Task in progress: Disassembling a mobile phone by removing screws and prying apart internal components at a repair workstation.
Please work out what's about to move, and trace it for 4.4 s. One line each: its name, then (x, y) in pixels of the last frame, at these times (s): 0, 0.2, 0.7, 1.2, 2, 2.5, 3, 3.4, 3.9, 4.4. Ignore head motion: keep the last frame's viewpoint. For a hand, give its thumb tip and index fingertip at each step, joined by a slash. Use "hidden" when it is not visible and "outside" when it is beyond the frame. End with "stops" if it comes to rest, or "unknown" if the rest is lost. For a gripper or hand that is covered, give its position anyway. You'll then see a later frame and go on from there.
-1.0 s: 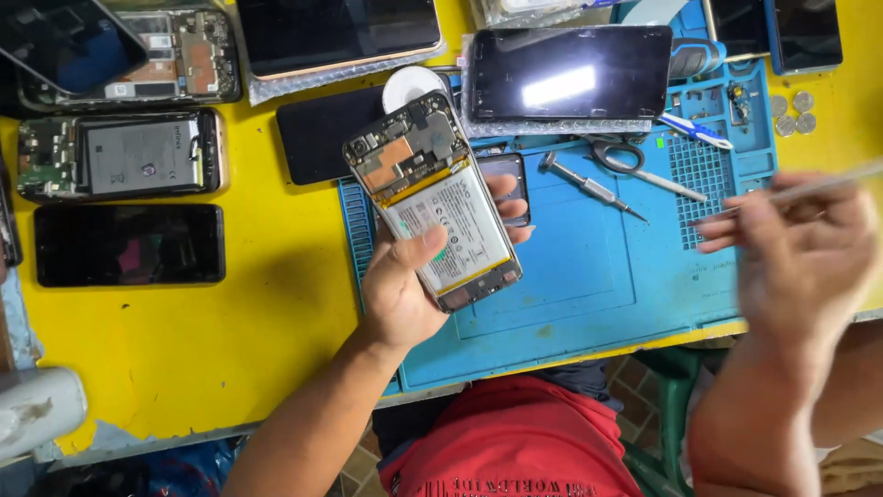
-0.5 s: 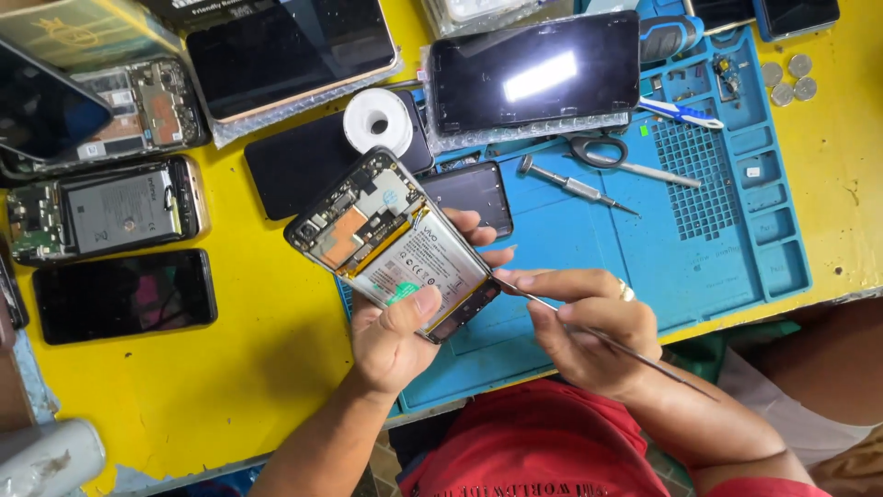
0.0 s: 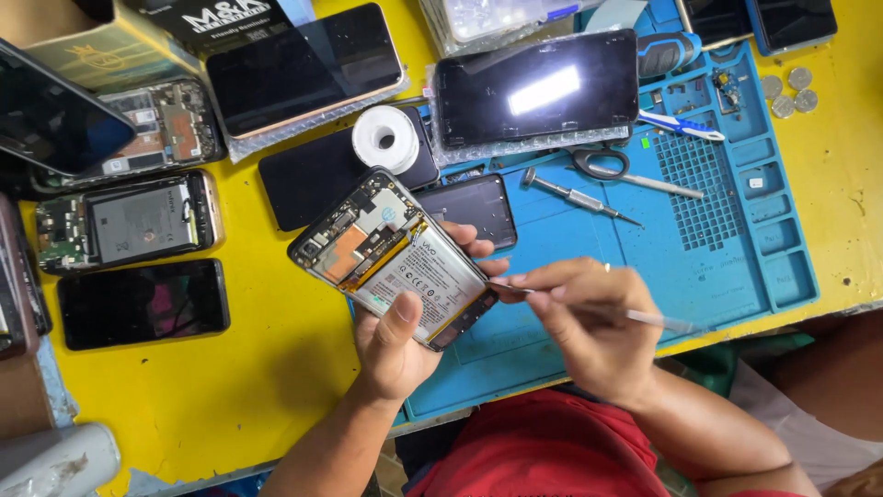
opened smartphone with exposed circuit board: (393, 258) (401, 255) (412, 254) (415, 257) (424, 255) (401, 270) (422, 267) (438, 292) (458, 370) (417, 337)
silver phone battery with yellow edges: (419, 282) (424, 282) (430, 282) (427, 286) (431, 295) (416, 299) (451, 311) (464, 321) (488, 371) (491, 428)
thin metal pry tool: (593, 306) (598, 260) (575, 255) (544, 263) (545, 277) (559, 275) (693, 149) (693, 199) stops
left hand: (414, 296)/(454, 231) (387, 293)/(471, 236) (382, 279)/(478, 237) (354, 280)/(491, 252) (355, 284)/(488, 266) (310, 259)/(433, 181) (375, 331)/(460, 196) (416, 394)/(458, 217) (442, 458)/(485, 290) (344, 426)/(425, 258)
right hand: (540, 302)/(561, 298) (546, 276)/(563, 263) (536, 268)/(543, 262) (519, 266)/(524, 262) (512, 281)/(516, 278) (516, 282)/(520, 278) (642, 214)/(675, 179) (461, 340)/(494, 285) (493, 355)/(513, 358) (513, 424)/(525, 409)

